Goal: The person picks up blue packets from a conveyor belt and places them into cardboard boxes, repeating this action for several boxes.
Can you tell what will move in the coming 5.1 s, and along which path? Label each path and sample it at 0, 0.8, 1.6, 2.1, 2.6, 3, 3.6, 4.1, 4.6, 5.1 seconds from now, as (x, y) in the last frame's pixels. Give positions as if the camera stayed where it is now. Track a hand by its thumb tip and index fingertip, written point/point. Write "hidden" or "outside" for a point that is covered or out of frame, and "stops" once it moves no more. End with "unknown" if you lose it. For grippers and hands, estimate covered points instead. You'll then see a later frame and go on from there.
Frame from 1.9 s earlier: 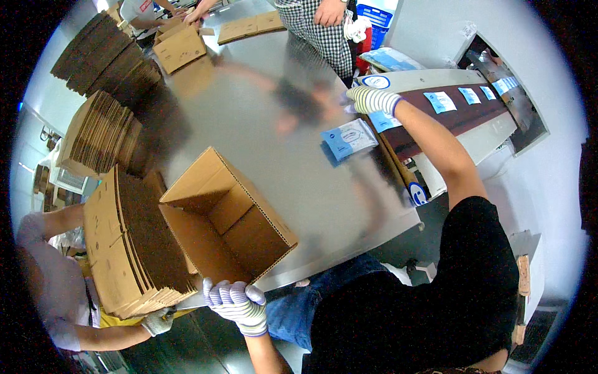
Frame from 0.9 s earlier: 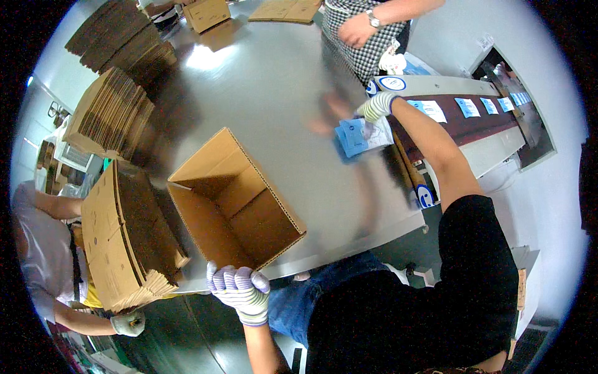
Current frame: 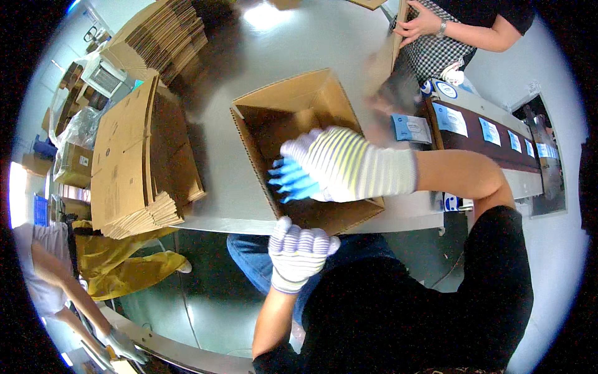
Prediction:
brown cardboard box: (301, 145) (352, 125) (349, 114) (347, 111) (312, 114) (302, 147) (292, 143) (346, 119) (359, 109) (354, 107)
bunch of blue packets: (299, 178) (319, 194) stops
bunch of blue packets: (411, 128) (411, 128) (411, 128) (411, 126) (394, 171) (315, 110) (308, 167) stops
left hand: (334, 234)/(320, 235) (323, 235)/(308, 234) (307, 222)/(298, 222) (313, 223)/(299, 224) (313, 225)/(302, 223) (330, 232)/(315, 233) (329, 241)/(316, 239) (320, 239)/(307, 235) (321, 236)/(306, 233) (322, 231)/(306, 230)
right hand: (317, 176)/(296, 152) (440, 97)/(438, 85) (435, 107)/(434, 100) (427, 112)/(427, 105) (399, 184)/(396, 149) (326, 145)/(309, 92) (371, 108)/(353, 64) (465, 105)/(464, 94) (478, 126)/(473, 113) (427, 123)/(422, 106)

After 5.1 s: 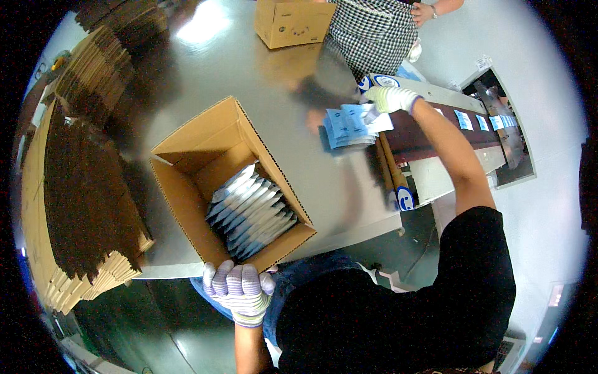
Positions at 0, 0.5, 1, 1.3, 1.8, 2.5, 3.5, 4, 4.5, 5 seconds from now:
brown cardboard box: (233, 185) (241, 181) (236, 177) (258, 177) (254, 166) (269, 175) outside stops
brown cardboard box: hidden hidden hidden hidden hidden (30, 207) hidden hidden hidden (246, 192)
bunch of blue packets: (353, 126) (335, 182) (288, 208) (216, 177) (224, 178) (224, 178) hidden hidden hidden hidden
left hand: (267, 269)/(251, 269) (268, 269)/(255, 268) (275, 271)/(263, 273) (289, 272)/(279, 274) (279, 268)/(265, 268) (279, 274)/(264, 268) (69, 275)/(63, 260) (88, 308)/(72, 292) unknown
right hand: (371, 123)/(364, 106) (343, 189)/(339, 160) (313, 191)/(294, 191) (245, 170)/(216, 145) (274, 258)/(244, 204) (306, 286)/(282, 254) (239, 197)/(231, 175) (240, 202)/(232, 181) (254, 154)/(257, 137) (365, 82)/(345, 71)

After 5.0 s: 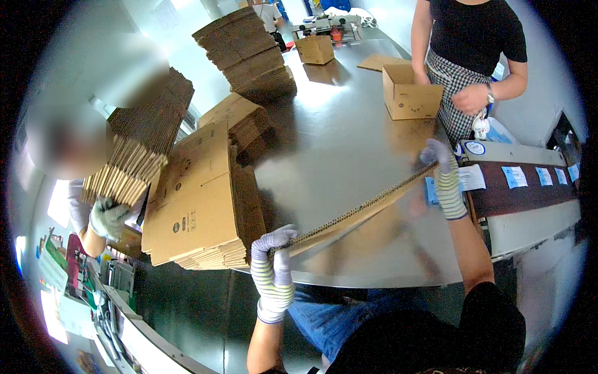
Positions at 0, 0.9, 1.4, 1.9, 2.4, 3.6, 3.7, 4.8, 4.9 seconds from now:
brown cardboard box: (360, 213) (332, 222) (317, 224) (344, 229) (324, 219) stops
left hand: (285, 247)/(282, 241) (324, 249)/(319, 247) (313, 231)/(311, 226) (344, 268)/(337, 256) (313, 271)/(307, 258) (328, 263)/(329, 256) stops
right hand: (444, 149)/(432, 141) (343, 203)/(344, 179) (397, 181)/(393, 170) (345, 233)/(356, 206) (344, 228)/(352, 213) (343, 186)/(333, 181) stops

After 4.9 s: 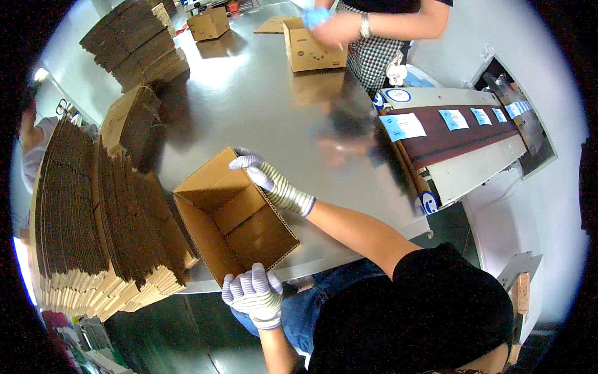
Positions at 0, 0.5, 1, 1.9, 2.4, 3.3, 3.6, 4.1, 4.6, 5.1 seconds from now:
brown cardboard box: (235, 217) (226, 218) (241, 217) (245, 209) (243, 209) (255, 214) (255, 211) (246, 219) (257, 215) (249, 213)
bunch of blue packets: hidden (372, 144) (372, 144) (372, 144) (372, 144) (345, 188) (263, 229) (277, 243) stops
left hand: (265, 269)/(259, 265) (269, 268)/(260, 266) (272, 272)/(265, 272) (269, 268)/(266, 267) (272, 263)/(266, 262) (302, 272)/(290, 268) (312, 272)/(303, 272) (309, 279)/(299, 278) (308, 277)/(288, 277) (287, 271)/(276, 267)
right hand: (247, 169)/(234, 169) (248, 224)/(255, 210) (282, 269)/(291, 260) (285, 270)/(291, 260) (369, 122)/(369, 114) (354, 212)/(345, 177) (288, 249)/(263, 220) (293, 261)/(268, 245) (390, 108)/(388, 98) (382, 115)/(382, 109)

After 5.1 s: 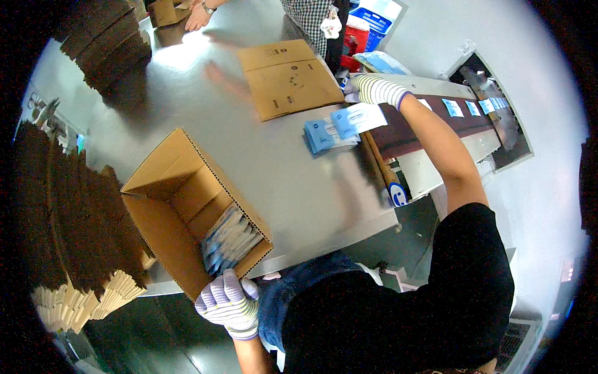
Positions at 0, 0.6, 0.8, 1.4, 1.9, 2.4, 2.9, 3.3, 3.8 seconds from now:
brown cardboard box: (196, 213) (194, 212) (196, 209) (209, 204) (227, 204) (219, 204) (209, 206) stops
bunch of blue packets: (332, 134) (332, 134) (341, 129) (270, 164) (218, 229) (218, 215) stops
left hand: (241, 276)/(229, 272) (232, 273)/(226, 269) (235, 272)/(230, 267) (255, 274)/(243, 273) (270, 281)/(263, 275) (260, 274)/(248, 272) (254, 271)/(241, 266) stops
right hand: (347, 100)/(347, 94) (345, 112)/(333, 107) (340, 122)/(327, 115) (280, 199)/(260, 175) (228, 226)/(203, 207) (293, 131)/(281, 103) (381, 99)/(379, 85) (402, 106)/(393, 93) (341, 118)/(325, 107)

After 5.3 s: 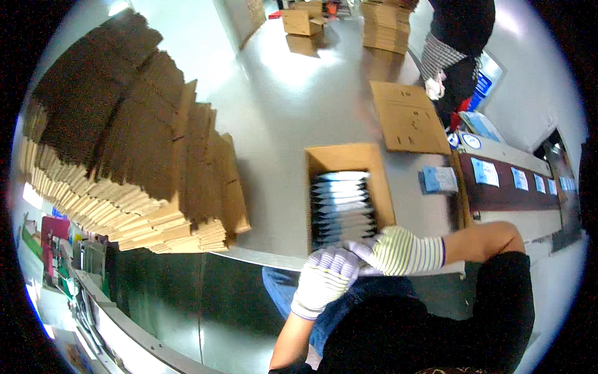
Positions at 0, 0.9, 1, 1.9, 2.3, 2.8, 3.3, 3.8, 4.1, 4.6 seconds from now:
brown cardboard box: (348, 198) (316, 25) stops
brown cardboard box: hidden (51, 72) (52, 68) (392, 164) (344, 215) (335, 208) (311, 217) (337, 199) (331, 192) (315, 185)
right hand: (359, 273)/(347, 242) (322, 221)/(318, 204) (324, 222)/(320, 205) (427, 138)/(420, 121) (410, 131)/(416, 113) (352, 182)/(369, 130) (369, 187)/(369, 156) (354, 236)/(355, 202) (370, 204)/(364, 174) (443, 182)/(441, 169)

